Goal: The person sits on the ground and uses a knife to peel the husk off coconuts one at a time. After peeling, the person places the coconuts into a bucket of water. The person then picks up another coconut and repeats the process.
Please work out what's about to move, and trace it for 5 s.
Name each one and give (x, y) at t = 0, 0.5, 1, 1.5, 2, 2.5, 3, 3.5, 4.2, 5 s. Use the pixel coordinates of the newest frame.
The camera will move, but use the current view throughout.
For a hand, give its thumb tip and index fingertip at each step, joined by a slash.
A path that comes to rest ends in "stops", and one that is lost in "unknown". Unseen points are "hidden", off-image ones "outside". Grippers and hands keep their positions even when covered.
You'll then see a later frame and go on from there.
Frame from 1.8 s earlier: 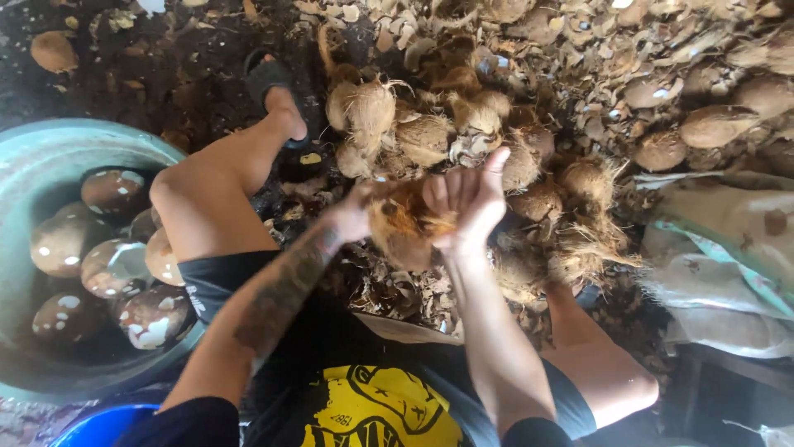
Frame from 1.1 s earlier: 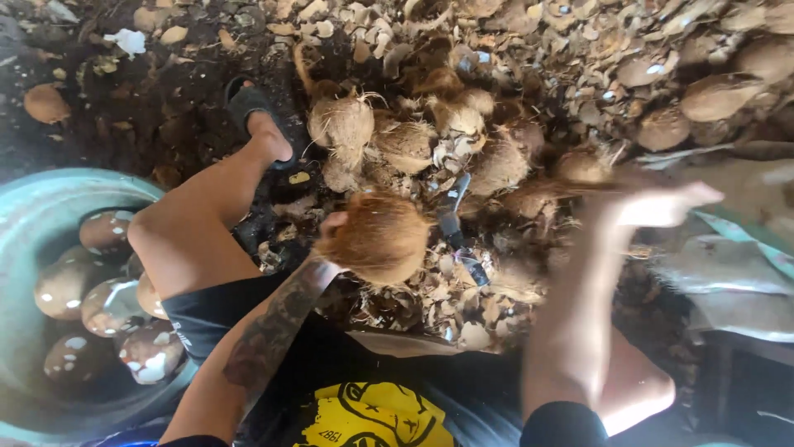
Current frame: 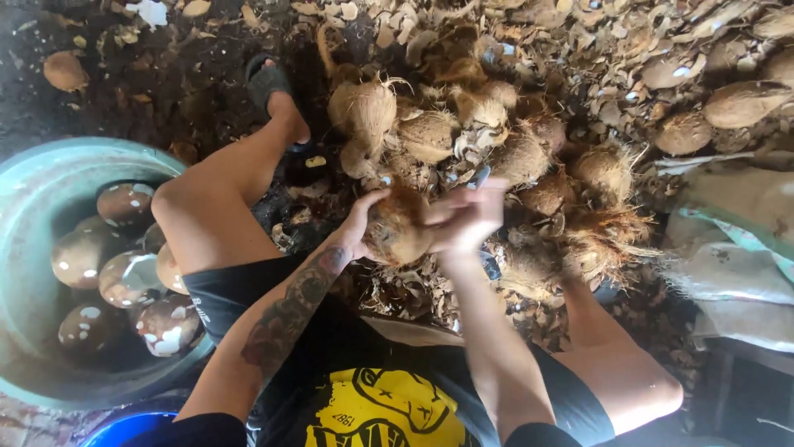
brown coconut: (397, 226) (377, 185) (398, 217) (383, 206) (374, 198) (376, 200) (377, 206) (386, 209) (387, 194) (383, 200)
curved machete knife: (479, 180) (479, 180) (479, 180) (479, 180) (473, 214) (452, 287) (536, 361) (450, 298) (440, 273) (515, 289)
left hand: (398, 183)/(386, 201) (353, 156)/(374, 157) (383, 191)/(399, 176) (358, 168)/(388, 181) (352, 162)/(375, 171) (349, 173)/(374, 178) (355, 179)/(374, 183) (362, 192)/(389, 175) (355, 180)/(377, 178) (346, 173)/(377, 178)
right hand: (468, 180)/(447, 203) (605, 227)/(629, 219) (450, 186)/(426, 188) (456, 210)/(463, 201) (460, 249)/(475, 242) (418, 288)/(419, 290) (425, 310)/(425, 323) (406, 349)/(408, 353) (398, 298)/(399, 305) (443, 286)/(436, 303)

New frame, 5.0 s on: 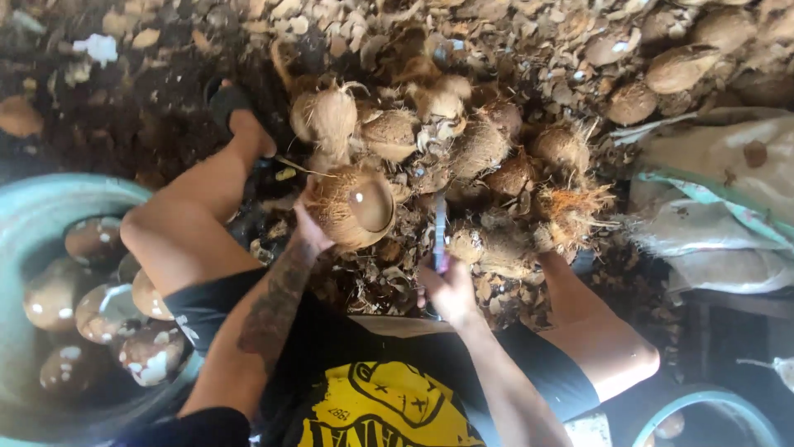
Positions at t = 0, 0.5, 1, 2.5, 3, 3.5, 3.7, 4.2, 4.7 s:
curved machete knife: (439, 236) (409, 265) (462, 228) (540, 240) (483, 240) (416, 244) (575, 307) (453, 243) (413, 238)
left hand: (313, 185)/(346, 185) (307, 186)/(338, 181) (308, 172)/(339, 175) (325, 190)/(341, 187) (318, 184)/(342, 176) (326, 187)/(353, 179) (327, 190)/(345, 187) (320, 193)/(340, 187) (300, 179)/(332, 172)
right hand: (422, 277)/(417, 294) (402, 301)/(402, 302) (404, 298)/(406, 300) (427, 279)/(428, 282) (431, 282)/(429, 282) (413, 291)/(412, 302) (433, 298)/(431, 305) (426, 285)/(420, 290) (410, 293)/(411, 298)

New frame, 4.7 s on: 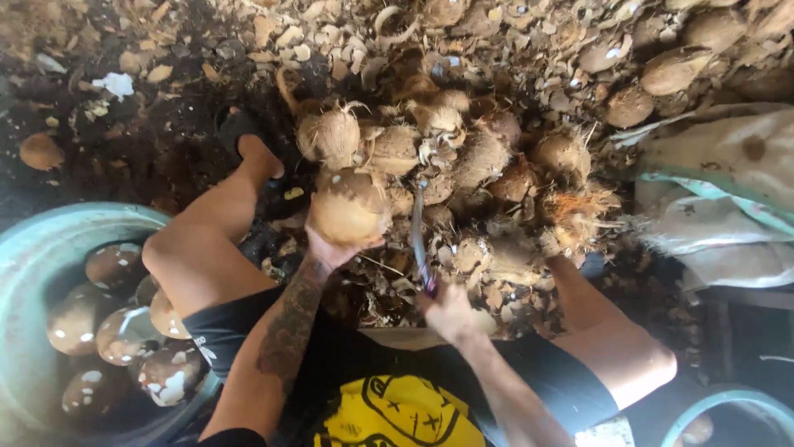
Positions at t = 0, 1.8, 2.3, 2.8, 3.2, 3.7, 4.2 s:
brown coconut: (349, 209) (354, 224) (355, 226) (352, 206) (348, 204) (359, 219) (345, 206)
curved machete knife: (418, 240) (424, 271) (410, 274) (386, 253) (468, 251) (406, 254) (396, 263)
left hand: (307, 186)/(338, 179) (327, 187)/(344, 180) (325, 184)/(343, 187) (319, 175)/(345, 171) (311, 190)/(344, 177) (340, 187)/(357, 193) (310, 181)/(346, 177)
right hand: (417, 295)/(418, 300) (417, 302)/(415, 305) (398, 298)/(407, 302) (376, 307)/(378, 307) (412, 322)/(414, 327) (411, 315)/(410, 323) (399, 305)/(401, 310)

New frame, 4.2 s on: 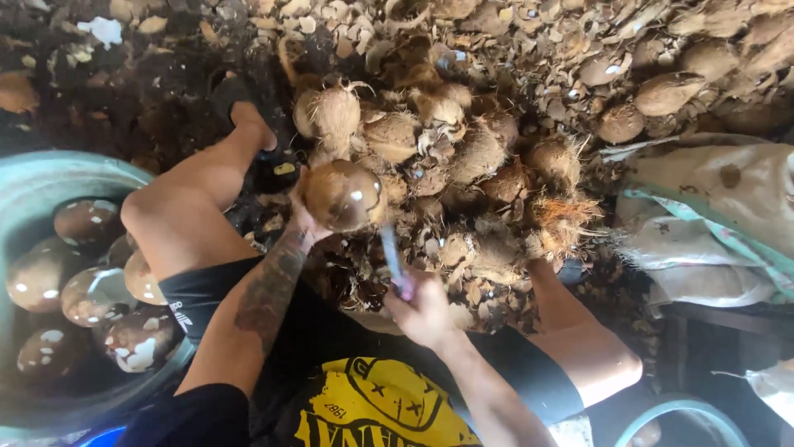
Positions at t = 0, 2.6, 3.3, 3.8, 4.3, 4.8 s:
brown coconut: (341, 196) (353, 213) (356, 199) (352, 188) (357, 198) (362, 200)
curved machete knife: (392, 257) (424, 272) (447, 221) (487, 261) (424, 241) (408, 242)
left hand: (308, 168)/(345, 167) (336, 172)/(365, 181) (317, 178)/(354, 186) (326, 178)/(342, 178) (326, 177)/(352, 179) (332, 178)/(354, 179)
right hand: (391, 299)/(393, 305) (421, 299)/(426, 312) (422, 285)/(414, 283) (402, 287)/(411, 283) (411, 270)/(403, 269) (402, 285)/(398, 278)

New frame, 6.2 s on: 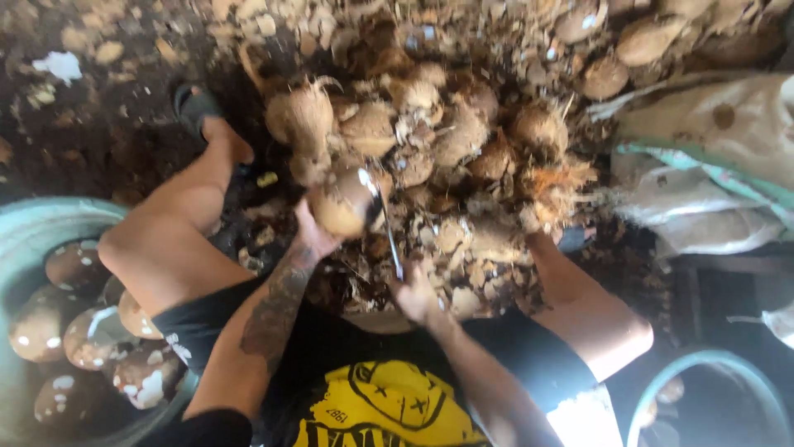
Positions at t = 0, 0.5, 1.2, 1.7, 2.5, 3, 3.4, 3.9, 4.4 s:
curved machete knife: (392, 242) (406, 230) (414, 227) (408, 255) (473, 218) (421, 250) (406, 251) (383, 245) (557, 227)
left hand: (306, 171)/(336, 171) (311, 171)/(333, 176) (306, 167)/(337, 170) (307, 174)/(338, 177) (302, 177)/(341, 168) (313, 169)/(342, 168) (313, 191)/(331, 194) (313, 180)/(331, 184) (304, 167)/(333, 175)
right hand: (390, 281)/(391, 282) (383, 268)/(382, 288) (408, 277)/(403, 286) (409, 290)/(407, 289) (434, 252)/(431, 255) (413, 281)/(412, 289) (393, 276)/(397, 268) (387, 292)/(382, 294) (426, 275)/(434, 275)

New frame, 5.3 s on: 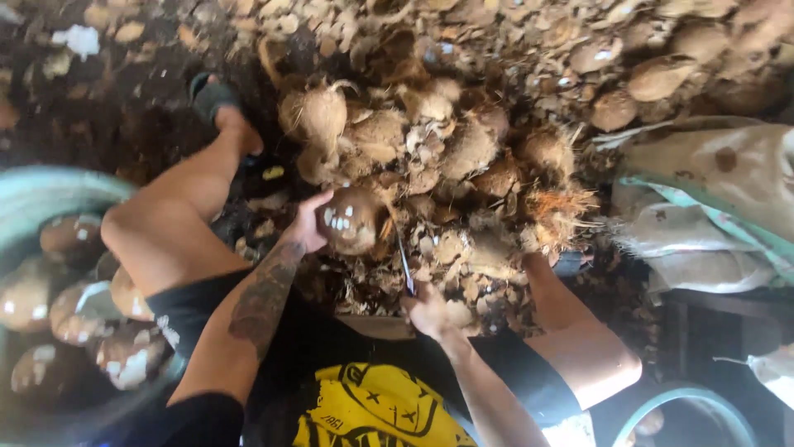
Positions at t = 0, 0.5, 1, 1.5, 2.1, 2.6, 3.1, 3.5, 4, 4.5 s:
brown coconut: (351, 221) (349, 214) (352, 205) (346, 201) (341, 201) (339, 214) (338, 199) (329, 204) (344, 212) (352, 202)
curved machete knife: (403, 255) (462, 269) (401, 245) (426, 287) (417, 273) (505, 270) (374, 239) (389, 259) (386, 243) (439, 286)
left hand: (337, 185)/(350, 195) (331, 177)/(347, 187) (326, 171)/(357, 177) (310, 173)/(341, 180) (308, 161)/(337, 164) (312, 182)/(328, 191) (304, 173)/(333, 177) (294, 175)/(327, 177) (321, 183)/(333, 188) (322, 170)/(348, 177)
right hand: (403, 303)/(399, 308) (411, 290)/(416, 289) (379, 306)/(382, 306) (392, 298)/(390, 298) (400, 281)/(395, 276) (406, 285)/(405, 285) (391, 299)/(388, 285) (375, 324)/(378, 328) (390, 299)/(392, 298) (402, 309)/(397, 308)

